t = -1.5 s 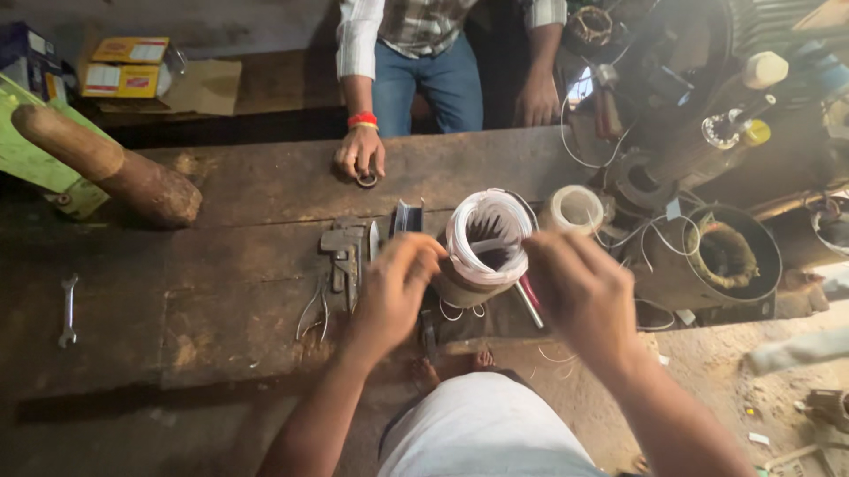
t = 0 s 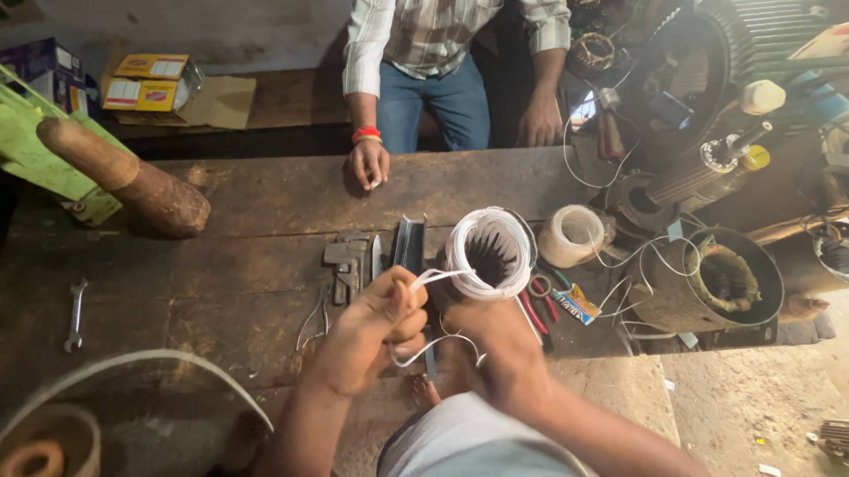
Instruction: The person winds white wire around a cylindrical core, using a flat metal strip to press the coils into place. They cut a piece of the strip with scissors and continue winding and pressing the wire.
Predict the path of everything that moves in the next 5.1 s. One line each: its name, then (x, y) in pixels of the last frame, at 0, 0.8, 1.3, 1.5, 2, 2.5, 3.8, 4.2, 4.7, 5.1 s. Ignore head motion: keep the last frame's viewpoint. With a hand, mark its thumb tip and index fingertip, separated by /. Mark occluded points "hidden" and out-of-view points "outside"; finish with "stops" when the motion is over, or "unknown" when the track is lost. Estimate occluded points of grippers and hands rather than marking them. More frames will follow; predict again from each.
white binding cord: (431, 276) (455, 258) (448, 248) (453, 254) (455, 228) (441, 279) (394, 244) (451, 270) (438, 258) (439, 256)
brass-handled scissors: (377, 260) (377, 260) (377, 260) (377, 260) (377, 260) (377, 260) (377, 260) (377, 260) (377, 260) (426, 255)
left hand: (406, 288)/(423, 302) (436, 264)/(441, 255) (451, 262)/(447, 255) (441, 251)/(438, 245) (447, 234)/(425, 252) (435, 309)/(419, 304) (296, 198)/(295, 219) (302, 257)/(301, 258) (353, 267)/(350, 264) (365, 272)/(352, 264)
right hand: (443, 342)/(440, 319) (516, 248)/(510, 234) (482, 255)/(476, 247) (475, 255)/(465, 228) (466, 206)/(461, 213) (485, 312)/(476, 271) (474, 251)/(480, 257) (714, 221)/(696, 228) (592, 287)/(594, 287) (583, 278)/(585, 279)

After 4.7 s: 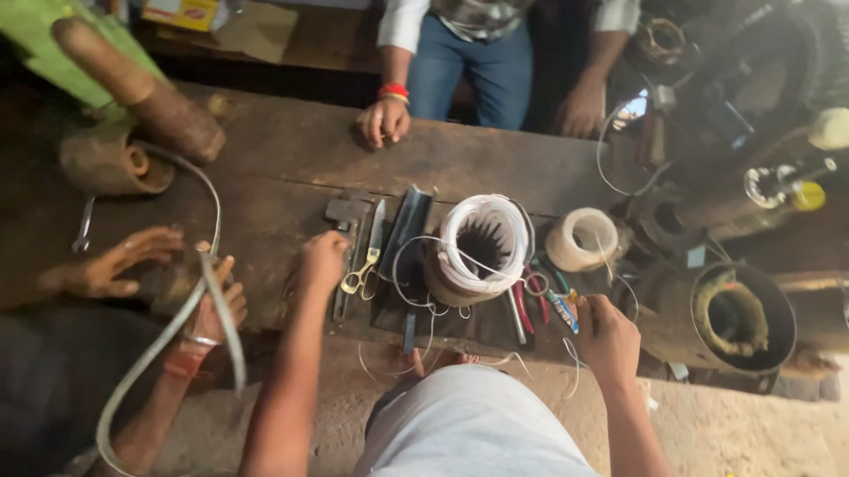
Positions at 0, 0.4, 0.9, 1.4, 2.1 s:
white binding cord: (431, 241) (430, 241) (433, 245) (453, 266) (481, 277)
brass-handled scissors: (370, 254) (377, 233) (360, 389) (603, 436) (609, 383)
left hand: (347, 234)/(345, 232) (362, 241)/(351, 230) (262, 338)/(301, 316) (555, 387)/(559, 376) (476, 281)/(475, 268)
right hand: (582, 301)/(585, 302) (573, 291)/(576, 292) (591, 325)/(574, 321) (554, 398)/(513, 373) (603, 407)/(582, 406)

